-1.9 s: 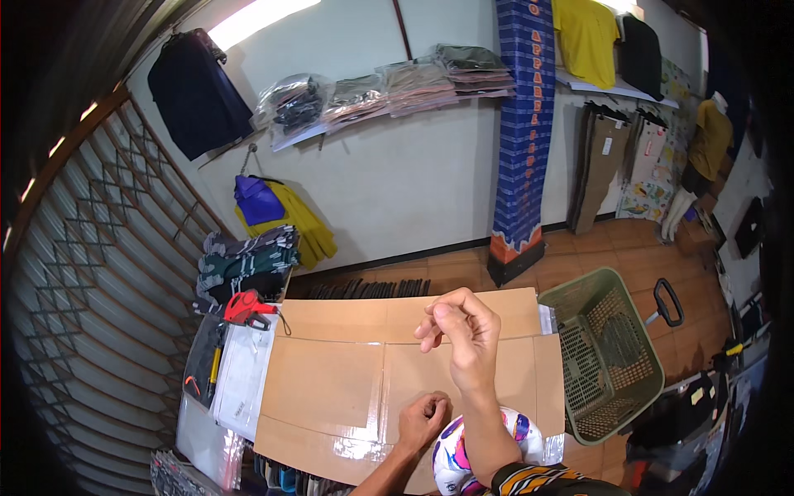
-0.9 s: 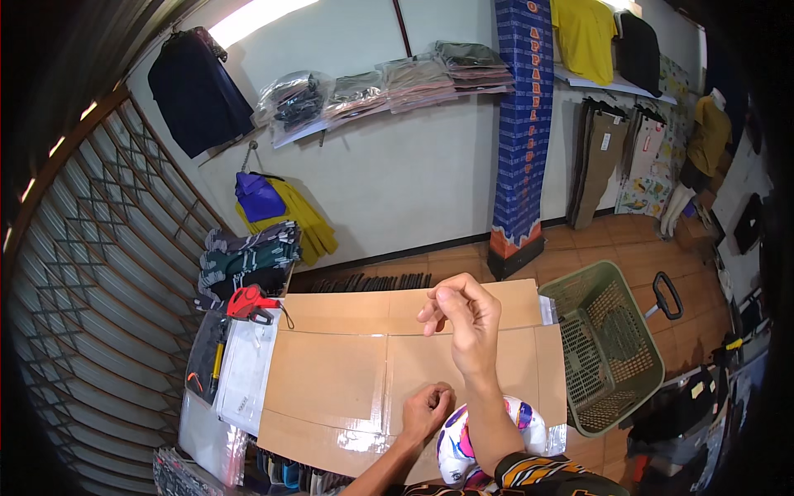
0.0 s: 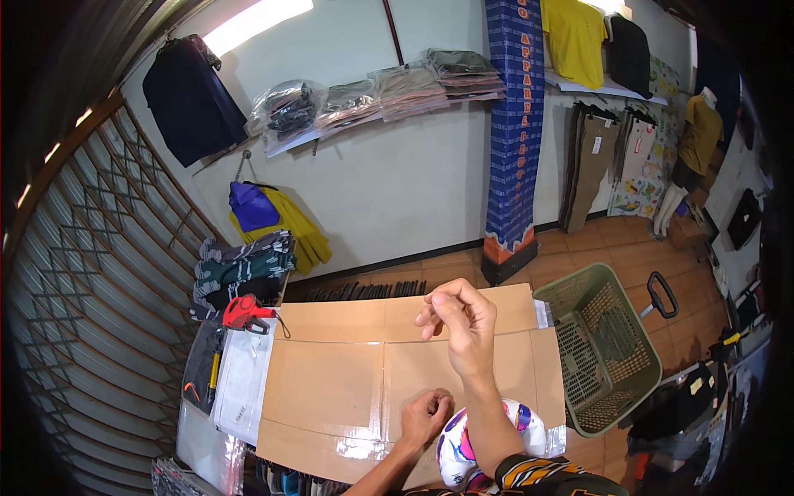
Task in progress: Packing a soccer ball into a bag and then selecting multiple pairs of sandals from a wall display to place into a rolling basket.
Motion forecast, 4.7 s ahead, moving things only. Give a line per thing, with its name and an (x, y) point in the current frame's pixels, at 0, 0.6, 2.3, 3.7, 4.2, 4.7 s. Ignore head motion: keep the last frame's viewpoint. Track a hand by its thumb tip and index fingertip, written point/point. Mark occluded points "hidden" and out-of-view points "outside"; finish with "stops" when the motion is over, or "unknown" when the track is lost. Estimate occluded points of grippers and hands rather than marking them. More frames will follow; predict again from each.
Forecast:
left hand: (447, 398)/(446, 398) (446, 398)/(447, 398) (462, 409)/(454, 406) stops

